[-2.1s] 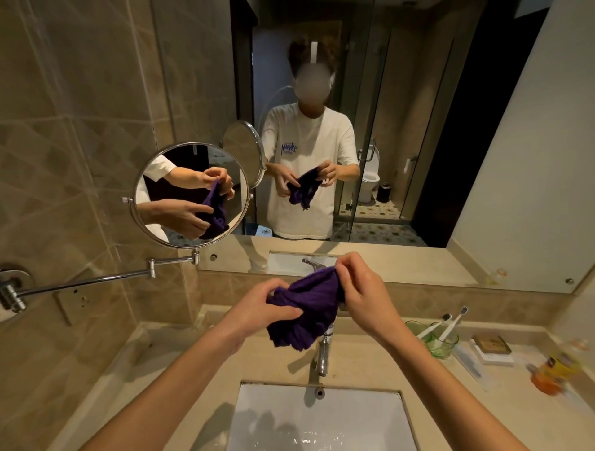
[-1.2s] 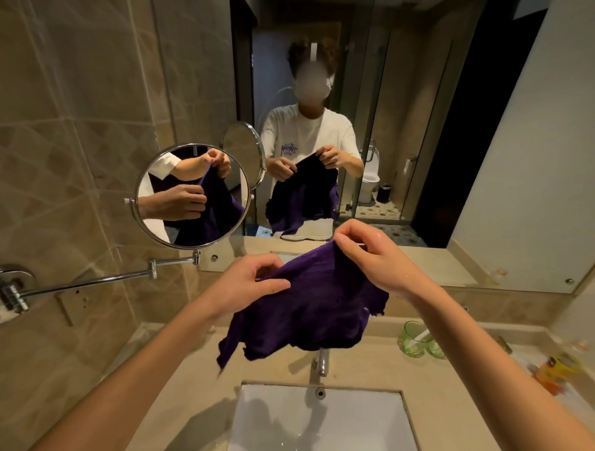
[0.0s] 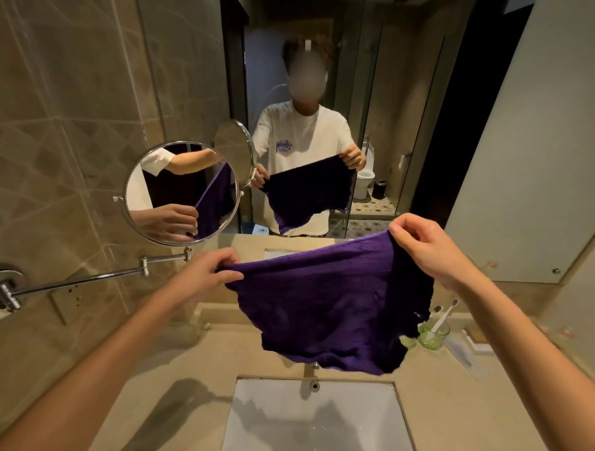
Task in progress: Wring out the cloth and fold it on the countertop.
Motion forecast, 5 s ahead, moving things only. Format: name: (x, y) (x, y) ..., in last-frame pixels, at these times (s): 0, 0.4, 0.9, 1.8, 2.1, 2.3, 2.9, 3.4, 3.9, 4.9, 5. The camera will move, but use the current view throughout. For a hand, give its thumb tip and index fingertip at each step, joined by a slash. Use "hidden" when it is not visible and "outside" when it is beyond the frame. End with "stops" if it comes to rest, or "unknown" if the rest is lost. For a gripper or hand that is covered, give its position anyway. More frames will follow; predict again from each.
purple cloth: (335, 305) (327, 315) (366, 370) (428, 401) (502, 419) (538, 420) (538, 358) (524, 435) outside outside outside
left hand: (240, 276)/(238, 275) (244, 278)/(252, 276) (272, 319)/(271, 315) (330, 318)/(320, 318) (396, 352)/(387, 347) (434, 362)/(424, 360) (470, 344)/(467, 343) outside outside outside outside
right hand: (389, 225)/(384, 238) (414, 269)/(412, 272) (446, 314)/(450, 317) (559, 347)/(564, 356) outside outside outside outside outside outside outside

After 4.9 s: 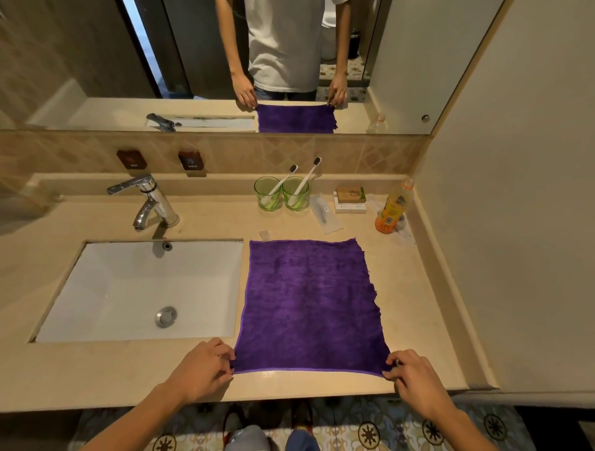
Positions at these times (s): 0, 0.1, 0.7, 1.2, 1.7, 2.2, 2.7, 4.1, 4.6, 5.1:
purple cloth: (310, 304) (310, 303) (310, 302) (310, 304) (309, 302) (310, 297) (311, 298) (312, 324) (308, 324) (299, 327)
left hand: (232, 375)/(229, 379) (232, 378)/(229, 380) (237, 300)/(238, 304) (257, 243)/(255, 242) (260, 247)/(255, 244) (259, 233)/(254, 230) (254, 238)/(249, 234) (242, 375)/(245, 360) (220, 344)/(231, 345) (241, 341)/(231, 343)
right hand: (402, 399)/(387, 389) (399, 390)/(387, 390) (385, 312)/(374, 311) (358, 243)/(355, 241) (350, 242)/(353, 241) (372, 238)/(365, 233) (378, 236)/(373, 238) (380, 377)/(383, 374) (372, 336)/(360, 343) (255, 283)/(255, 282)

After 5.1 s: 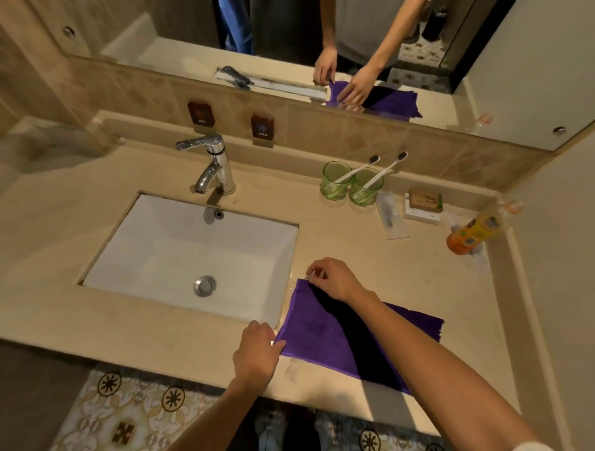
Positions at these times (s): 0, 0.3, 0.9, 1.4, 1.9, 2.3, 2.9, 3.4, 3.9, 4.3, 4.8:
purple cloth: (349, 337) (351, 338) (346, 333) (358, 333) (373, 332) (375, 336) (375, 336) (380, 341) (374, 339) (375, 338) (370, 337)
left hand: (286, 337)/(275, 337) (282, 333)/(274, 339) (273, 334)/(267, 343) (298, 333)/(290, 337) (384, 372)/(382, 371) (414, 381)/(414, 382) (418, 381)/(415, 379) (369, 321)/(369, 310) (362, 334)/(362, 310) (362, 329)/(363, 307) (363, 328)/(362, 305)
right hand: (311, 279)/(310, 278) (300, 284)/(304, 280) (300, 273)/(303, 270) (318, 257)/(325, 270) (405, 307)/(396, 291) (419, 314)/(409, 302) (419, 318)/(418, 310) (410, 329)/(405, 318) (388, 338)/(398, 317) (392, 333)/(398, 313) (377, 330)/(381, 308)

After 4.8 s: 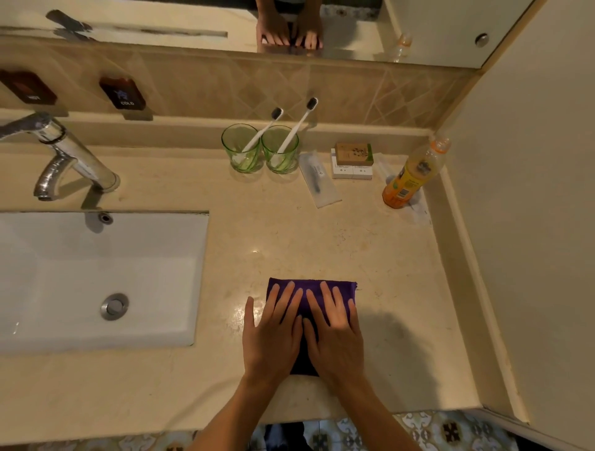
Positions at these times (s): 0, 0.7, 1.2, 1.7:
purple cloth: (307, 325) (249, 278) (246, 222) (249, 202)
left hand: (295, 318)/(293, 292) (238, 272)/(234, 249) (235, 214)/(235, 196) (239, 193)/(240, 178)
right hand: (310, 318)/(313, 290) (251, 270)/(253, 245) (250, 213)/(252, 193) (251, 193)/(254, 176)

